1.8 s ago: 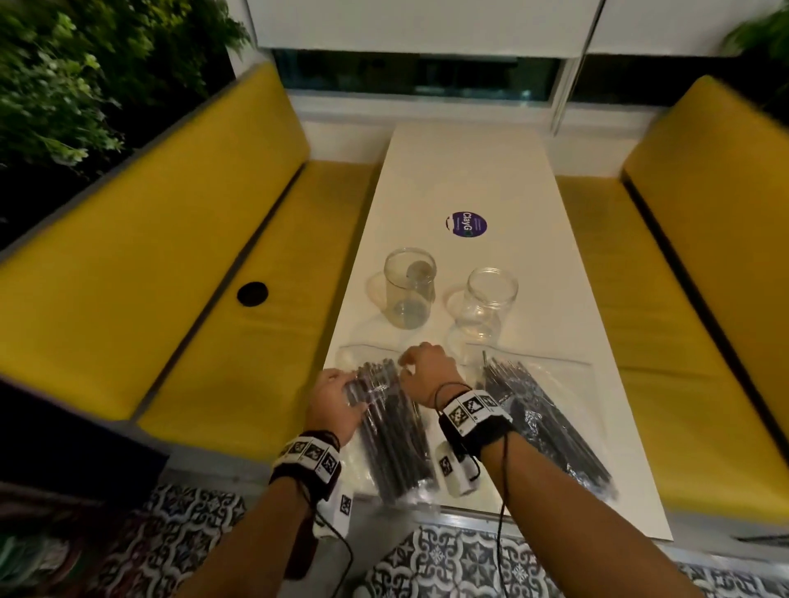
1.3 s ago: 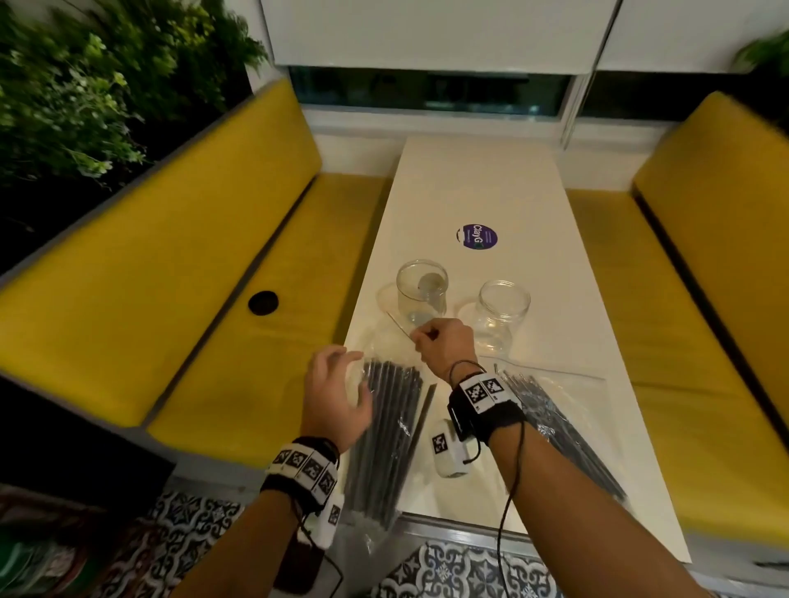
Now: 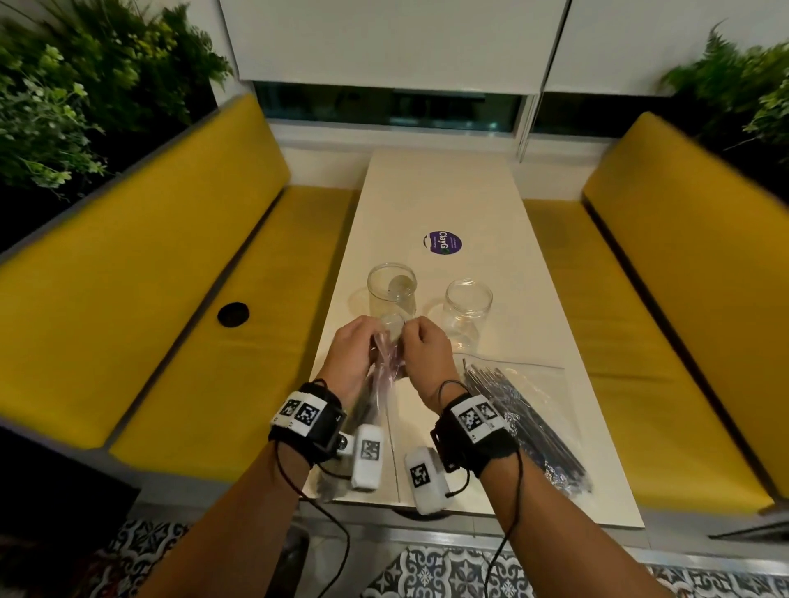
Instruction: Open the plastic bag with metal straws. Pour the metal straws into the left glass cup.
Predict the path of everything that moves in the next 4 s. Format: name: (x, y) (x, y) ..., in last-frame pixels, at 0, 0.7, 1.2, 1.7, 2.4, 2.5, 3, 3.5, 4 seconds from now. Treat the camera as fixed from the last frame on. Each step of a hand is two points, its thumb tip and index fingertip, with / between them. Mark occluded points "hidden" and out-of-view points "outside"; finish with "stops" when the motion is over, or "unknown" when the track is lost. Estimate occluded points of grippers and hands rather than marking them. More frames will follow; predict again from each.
clear plastic zip bag: (381, 382) (388, 373) (393, 379) (390, 378) (400, 376) (398, 361) (396, 369) (400, 377) (393, 391)
bundle of metal straws: (372, 395) (386, 392) (380, 400) (383, 406) (396, 401) (394, 380) (397, 385) (400, 381) (391, 394)
left hand: (380, 329)/(389, 339) (365, 324)/(371, 340) (383, 341)/(389, 358) (393, 337)/(393, 355) (339, 313)/(369, 323) (314, 315)/(345, 329) (352, 331)/(360, 337) (356, 346)/(362, 334) (398, 336)/(399, 326)
right hand: (406, 325)/(399, 342) (417, 325)/(416, 334) (410, 336)/(415, 353) (402, 348)/(409, 360) (389, 373)/(412, 326) (394, 365)/(420, 317) (391, 382)/(403, 333) (401, 366)/(404, 336) (394, 366)/(425, 310)

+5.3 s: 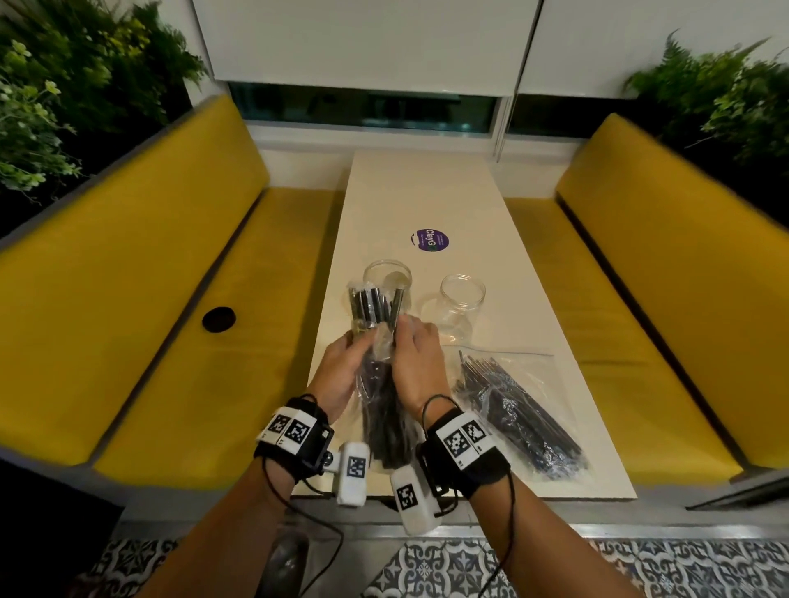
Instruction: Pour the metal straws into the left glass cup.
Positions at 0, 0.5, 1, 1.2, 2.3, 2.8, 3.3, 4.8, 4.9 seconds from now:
clear plastic zip bag: (382, 395) (390, 388) (427, 351) (436, 351) (387, 296) (392, 265) (433, 242) (391, 246) (391, 236)
bundle of metal straws: (381, 376) (389, 375) (412, 348) (414, 349) (378, 311) (387, 281) (433, 255) (392, 252) (394, 259)
left hand: (380, 325)/(391, 327) (401, 331)/(409, 330) (434, 301)/(436, 301) (427, 294)/(429, 297) (357, 289)/(374, 291) (360, 261)/(384, 268) (403, 306)/(346, 273) (402, 301)/(373, 272) (400, 300)/(375, 272)
right hand: (404, 312)/(386, 328) (408, 309)/(408, 308) (442, 289)/(436, 286) (447, 281)/(439, 290) (399, 276)/(409, 247) (411, 231)/(420, 227) (471, 216)/(477, 209) (379, 201)/(395, 180) (387, 193)/(401, 173)

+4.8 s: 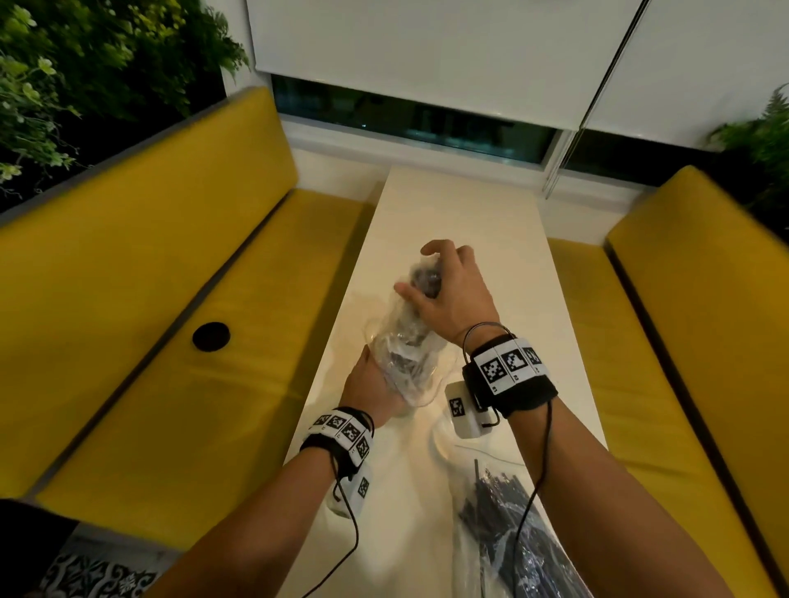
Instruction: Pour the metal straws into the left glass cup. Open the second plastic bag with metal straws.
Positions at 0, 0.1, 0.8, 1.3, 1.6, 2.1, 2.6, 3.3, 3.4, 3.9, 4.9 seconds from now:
clear plastic zip bag: (409, 333) (412, 322) (443, 309) (435, 500) (382, 556) (402, 558) (432, 519) stops
bundle of metal straws: (411, 327) (412, 336) (408, 358) stops
clear plastic zip bag: (512, 533) (512, 533) (512, 533) (512, 533) (512, 533) (512, 533) (512, 553) (560, 597) (575, 597) outside (589, 565)
bundle of metal straws: (512, 536) (512, 536) (512, 536) (512, 536) (512, 536) (512, 536) (511, 556) outside outside outside (563, 570)
left hand: (413, 387)/(384, 341) (411, 387)/(386, 342) (421, 389)/(383, 339) (355, 395)/(359, 405) (391, 493)/(397, 474) (389, 511)/(396, 494) (486, 444)/(482, 447) (555, 456)/(540, 470) (573, 442)/(553, 468) (598, 451)/(593, 459) (592, 442)/(598, 464)
right hand: (404, 275)/(429, 247) (415, 266)/(438, 241) (464, 303)/(473, 260) (445, 440)/(452, 405) (389, 508)/(399, 466) (436, 505)/(428, 492) (514, 459)/(507, 442) (564, 462)/(563, 466) (586, 462)/(588, 464) (574, 491)/(598, 500) (618, 459)/(616, 477)

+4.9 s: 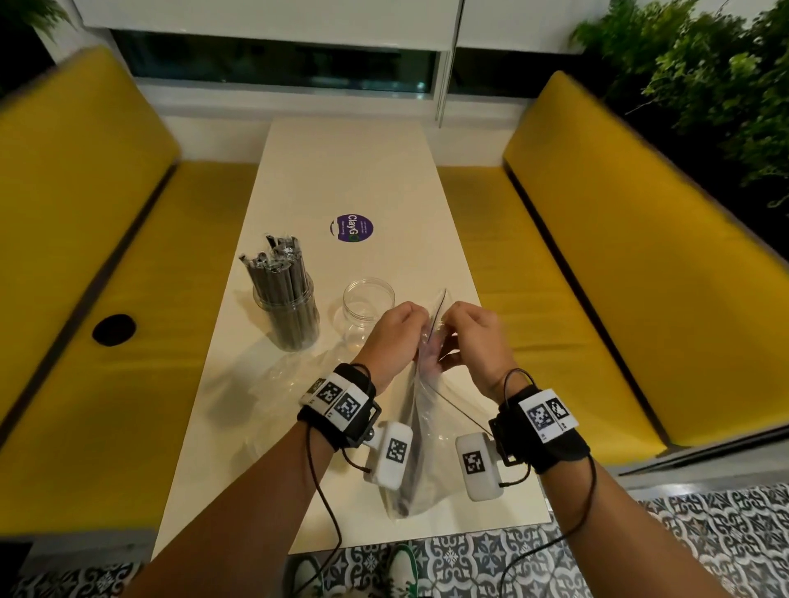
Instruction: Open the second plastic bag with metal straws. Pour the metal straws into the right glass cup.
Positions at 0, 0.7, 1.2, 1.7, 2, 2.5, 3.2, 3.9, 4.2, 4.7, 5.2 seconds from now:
clear plastic zip bag: (425, 407) (422, 375) (419, 371) (429, 356) (436, 350) (455, 353) (468, 328) (452, 341) (438, 339) (437, 334) (418, 320)
bundle of metal straws: (414, 419) (401, 389) (406, 380) (420, 372) (420, 365) (449, 365) (459, 351) (449, 349) (433, 344) (433, 338) (407, 322)
left hand: (423, 314)/(428, 330) (411, 296)/(418, 318) (400, 311)/(396, 334) (403, 324)/(403, 348) (404, 316)/(403, 343) (392, 308)/(384, 324) (432, 334)/(430, 324) (411, 317)/(404, 280) (427, 302)/(427, 295) (431, 321)/(438, 310) (427, 305)/(426, 299)
right hand: (450, 324)/(443, 337) (434, 316)/(432, 342) (460, 319)/(456, 337) (472, 331)/(468, 343) (462, 351)/(463, 363) (418, 383)/(464, 317) (433, 361)/(457, 319) (449, 340)/(447, 305) (443, 330)/(428, 313) (444, 320)/(438, 316) (429, 315)/(419, 302)

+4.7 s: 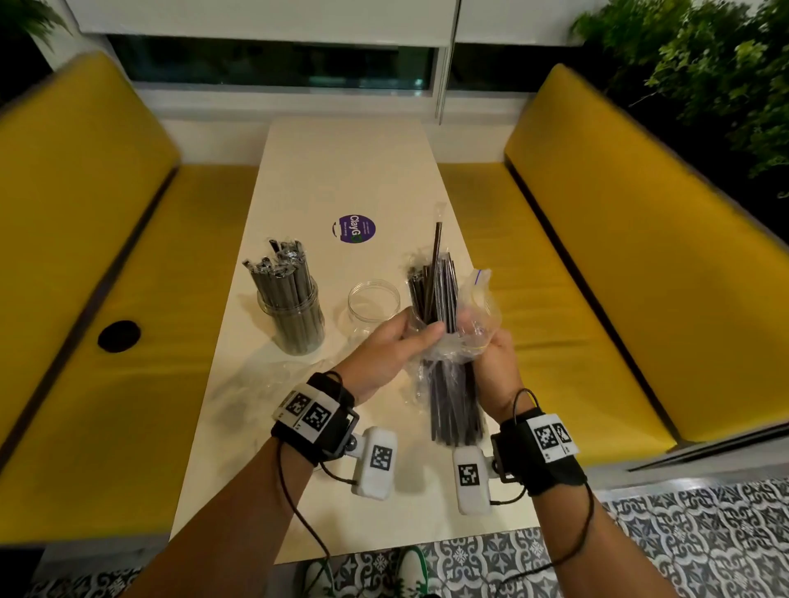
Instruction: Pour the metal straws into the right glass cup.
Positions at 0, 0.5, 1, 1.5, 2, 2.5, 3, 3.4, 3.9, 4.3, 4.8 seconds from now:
clear plastic zip bag: (452, 345) (432, 340) (425, 312) (434, 302) (464, 270) (453, 251) (435, 237) (442, 247) (372, 263) (374, 234) (389, 224)
bundle of metal straws: (445, 345) (418, 333) (397, 295) (393, 277) (436, 273) (436, 265) (426, 247) (431, 259) (374, 273) (374, 272) (380, 281)
left hand: (439, 324)/(445, 312) (434, 308)/(433, 301) (416, 269)/(405, 265) (419, 254)/(409, 253) (430, 234)/(470, 243) (423, 234)/(455, 256) (378, 314)/(332, 278) (395, 312)/(353, 282) (395, 314)/(367, 295) (400, 313)/(359, 289) (397, 314)/(350, 287)
right hand: (452, 322)/(446, 318) (437, 318)/(426, 305) (457, 326)/(446, 327) (484, 303)/(479, 296) (456, 264)/(514, 227) (461, 223)/(487, 201) (458, 204)/(474, 190) (466, 215)/(478, 206) (369, 240)/(370, 208) (364, 202)/(368, 183) (395, 223)/(401, 167)

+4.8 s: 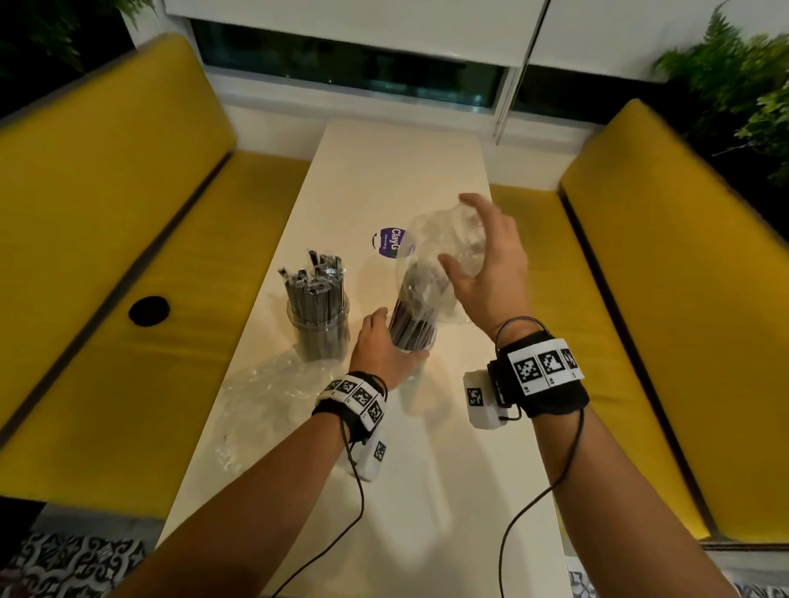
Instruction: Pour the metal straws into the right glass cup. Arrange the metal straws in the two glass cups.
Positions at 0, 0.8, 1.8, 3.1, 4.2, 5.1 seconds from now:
clear plastic zip bag: (438, 256) (434, 396) (409, 465) (416, 463) stops
left hand: (427, 348)/(382, 309) (382, 376)/(392, 364) (390, 438)/(389, 407) (437, 349)/(404, 317) (438, 353)/(401, 320) (436, 352)/(399, 310)
right hand: (445, 258)/(462, 200) (464, 381)/(474, 353) (425, 422)/(422, 411) (430, 285)/(441, 276) (449, 290)/(449, 274) (419, 284)/(419, 278)

